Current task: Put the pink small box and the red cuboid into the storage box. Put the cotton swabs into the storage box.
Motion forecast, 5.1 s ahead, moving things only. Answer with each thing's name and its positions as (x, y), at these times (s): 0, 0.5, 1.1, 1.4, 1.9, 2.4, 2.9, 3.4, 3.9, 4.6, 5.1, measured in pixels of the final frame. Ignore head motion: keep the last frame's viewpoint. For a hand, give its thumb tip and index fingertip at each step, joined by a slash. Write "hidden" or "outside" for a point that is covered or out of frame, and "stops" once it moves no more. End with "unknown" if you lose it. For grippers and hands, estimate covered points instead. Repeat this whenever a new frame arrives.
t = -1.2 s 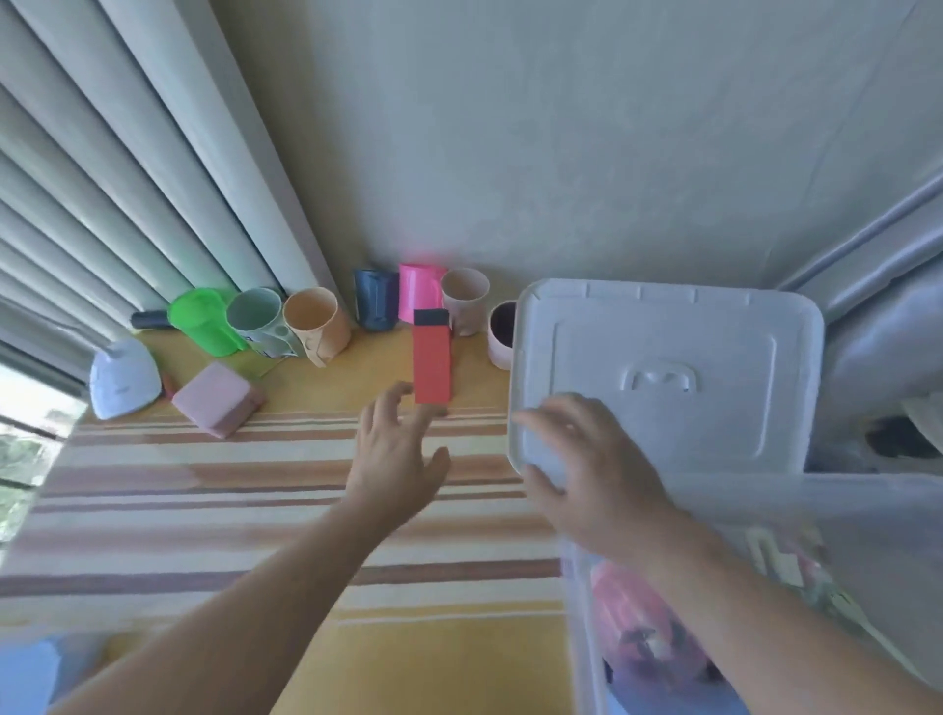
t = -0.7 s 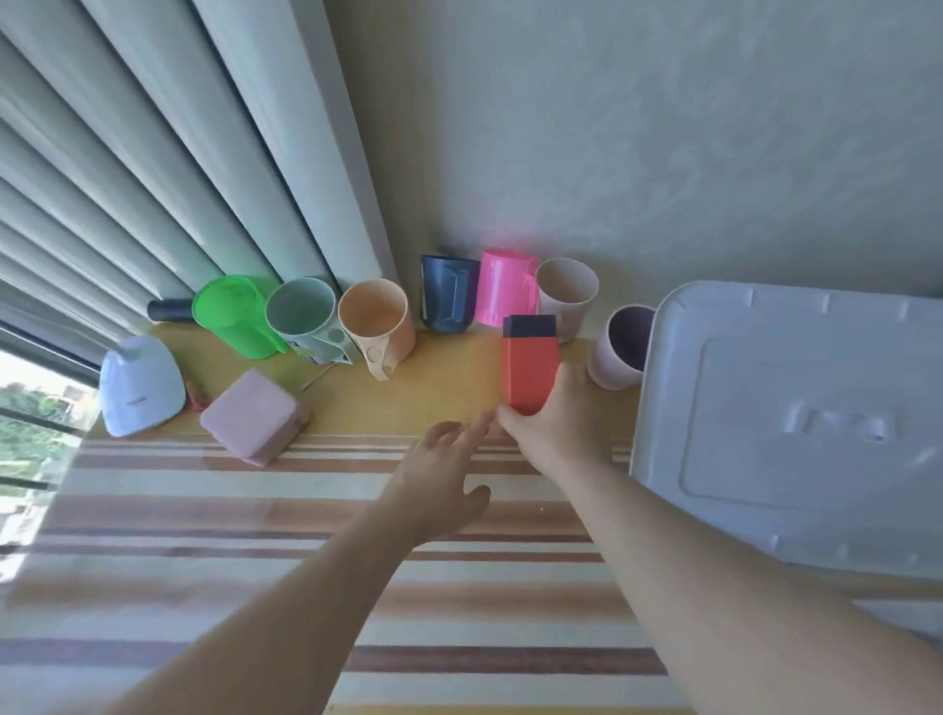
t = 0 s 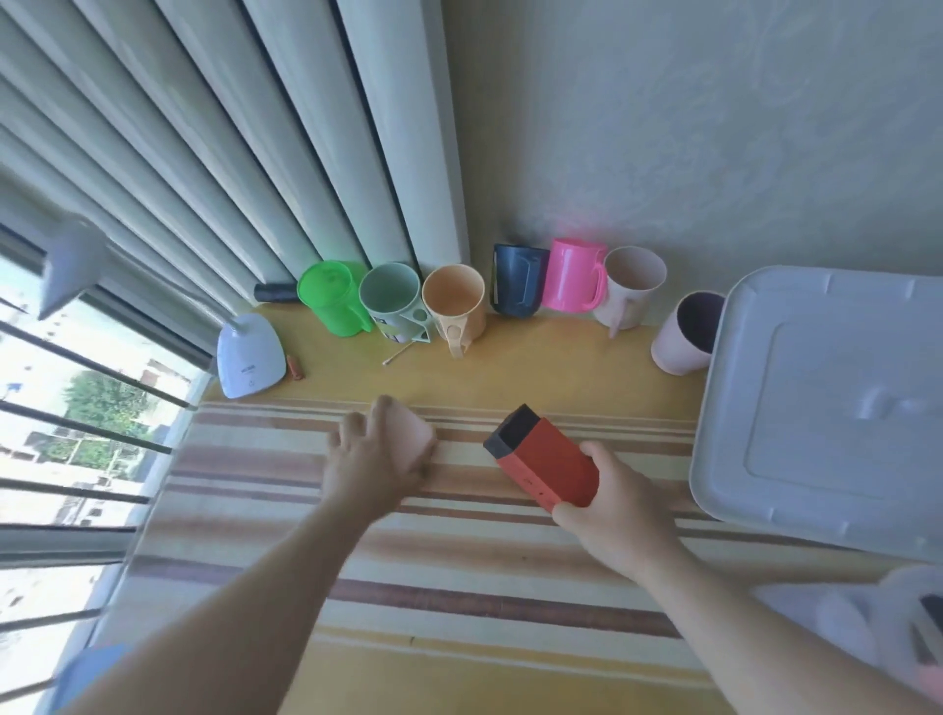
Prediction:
red cuboid box with black end: (542, 460) (726, 586) outside outside outside outside stops
small pink box: (401, 436) (637, 688) outside outside outside outside hidden hidden hidden hidden outside
cotton swab: (398, 352) (398, 352) (398, 352) (398, 352) (398, 352) (398, 352) (398, 352) (398, 352) (395, 362) (499, 497) hidden
small red battery-like cylinder: (295, 366) (295, 366) (295, 366) (295, 366) (295, 366) (295, 366) (295, 366) (295, 366) (316, 384) (414, 515) outside
left hand: (425, 466)/(385, 402) outside/(584, 609) outside outside outside outside (580, 551)/(573, 490) (265, 388)/(291, 372) (302, 384)/(311, 378) (414, 529)/(429, 514) outside
right hand: (557, 510)/(566, 464) (760, 656)/(741, 570) outside outside outside outside (820, 623)/(807, 523) (391, 391)/(375, 359) (408, 368)/(397, 367) (496, 506)/(488, 490) outside

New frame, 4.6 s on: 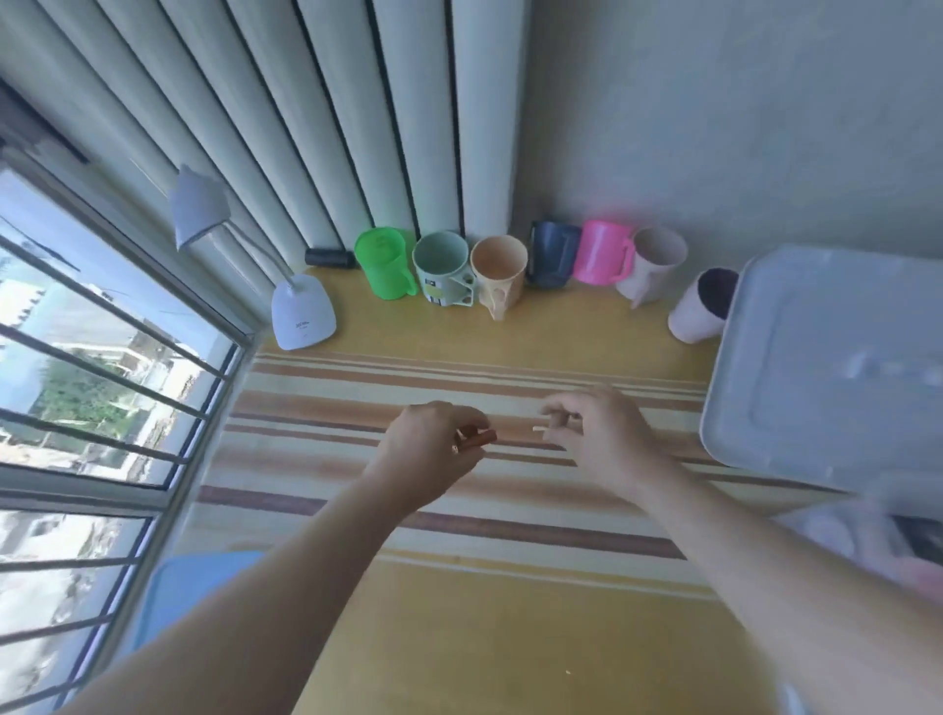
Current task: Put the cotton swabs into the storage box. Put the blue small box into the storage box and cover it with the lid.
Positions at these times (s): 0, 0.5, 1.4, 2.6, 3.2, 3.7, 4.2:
small red battery-like cylinder: (477, 438) outside hidden hidden hidden hidden hidden
small blue box with yellow valve: (192, 597) (192, 597) (192, 597) (337, 587) outside outside outside
left hand: (478, 449)/(491, 437) outside outside (313, 673)/(283, 578) outside outside outside
right hand: (546, 433)/(540, 421) outside outside (353, 640)/(378, 533) outside outside outside

